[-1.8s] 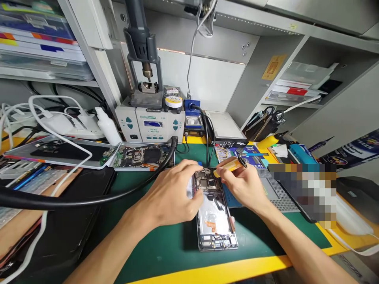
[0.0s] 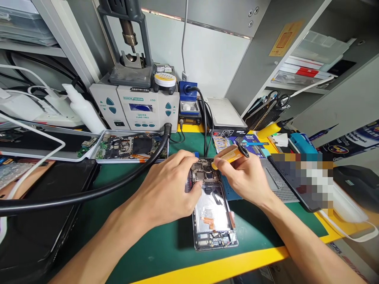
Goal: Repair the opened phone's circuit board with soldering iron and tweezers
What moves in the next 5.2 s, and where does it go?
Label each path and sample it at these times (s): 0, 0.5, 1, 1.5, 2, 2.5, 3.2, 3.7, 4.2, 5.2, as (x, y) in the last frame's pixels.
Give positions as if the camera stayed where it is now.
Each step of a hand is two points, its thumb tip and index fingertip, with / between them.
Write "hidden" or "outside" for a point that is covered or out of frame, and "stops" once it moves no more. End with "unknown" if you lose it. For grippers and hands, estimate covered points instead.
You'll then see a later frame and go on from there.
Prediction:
yellow screwdriver with black cap: (231, 155) (228, 155) (234, 153) (236, 154) (228, 157) (228, 152) (253, 145) (231, 145) (229, 144) (238, 166)
right hand: (216, 159)/(219, 168) (214, 158)/(220, 169) (221, 155)/(222, 163) (223, 160)/(227, 167) (214, 161)/(221, 171) (213, 155)/(214, 163) (269, 121)/(252, 144) (237, 128)/(236, 153) (233, 128)/(231, 151) (240, 149)/(243, 180)

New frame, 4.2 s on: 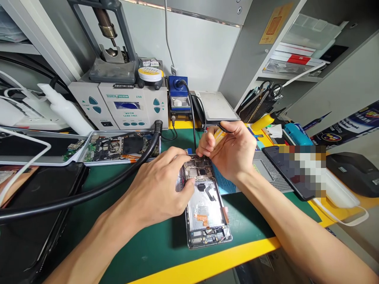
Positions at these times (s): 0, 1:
yellow screwdriver with black cap: (218, 137) (226, 160)
right hand: (222, 121)/(220, 145) (228, 142)/(231, 173)

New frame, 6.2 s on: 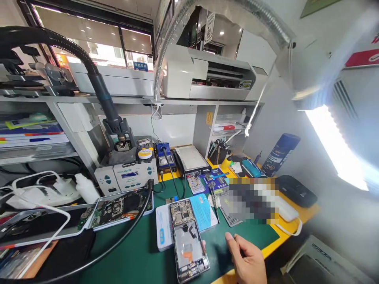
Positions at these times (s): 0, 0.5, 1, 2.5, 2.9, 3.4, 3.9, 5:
blue-handled precision knife: (220, 175) (220, 175) (214, 172) (197, 188) stops
right hand: (226, 234)/(238, 261) (228, 195)/(226, 198) (213, 177)/(212, 172) (183, 199)/(197, 208) (182, 198)/(187, 205) (182, 197)/(196, 205) (181, 197)/(197, 205) (182, 196)/(192, 203)

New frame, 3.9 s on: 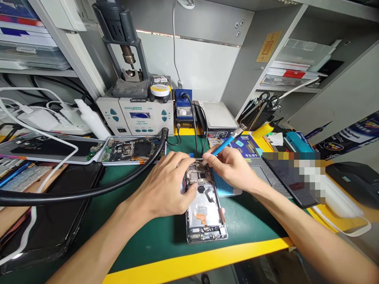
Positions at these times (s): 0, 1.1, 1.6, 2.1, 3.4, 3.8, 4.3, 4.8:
right hand: (203, 154)/(222, 168) (204, 154)/(215, 165) (204, 155)/(218, 168) (205, 155)/(216, 168) (205, 154)/(220, 170) (204, 155)/(217, 168) (205, 154)/(217, 168) (204, 154)/(220, 172)

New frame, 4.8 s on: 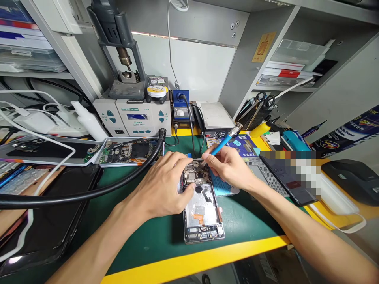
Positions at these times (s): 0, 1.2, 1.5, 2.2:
blue-handled precision knife: (220, 146) (216, 150) (210, 155) (208, 157)
right hand: (201, 154)/(217, 171) (198, 157)/(198, 166) (192, 162)/(190, 163) (190, 163)/(188, 163)

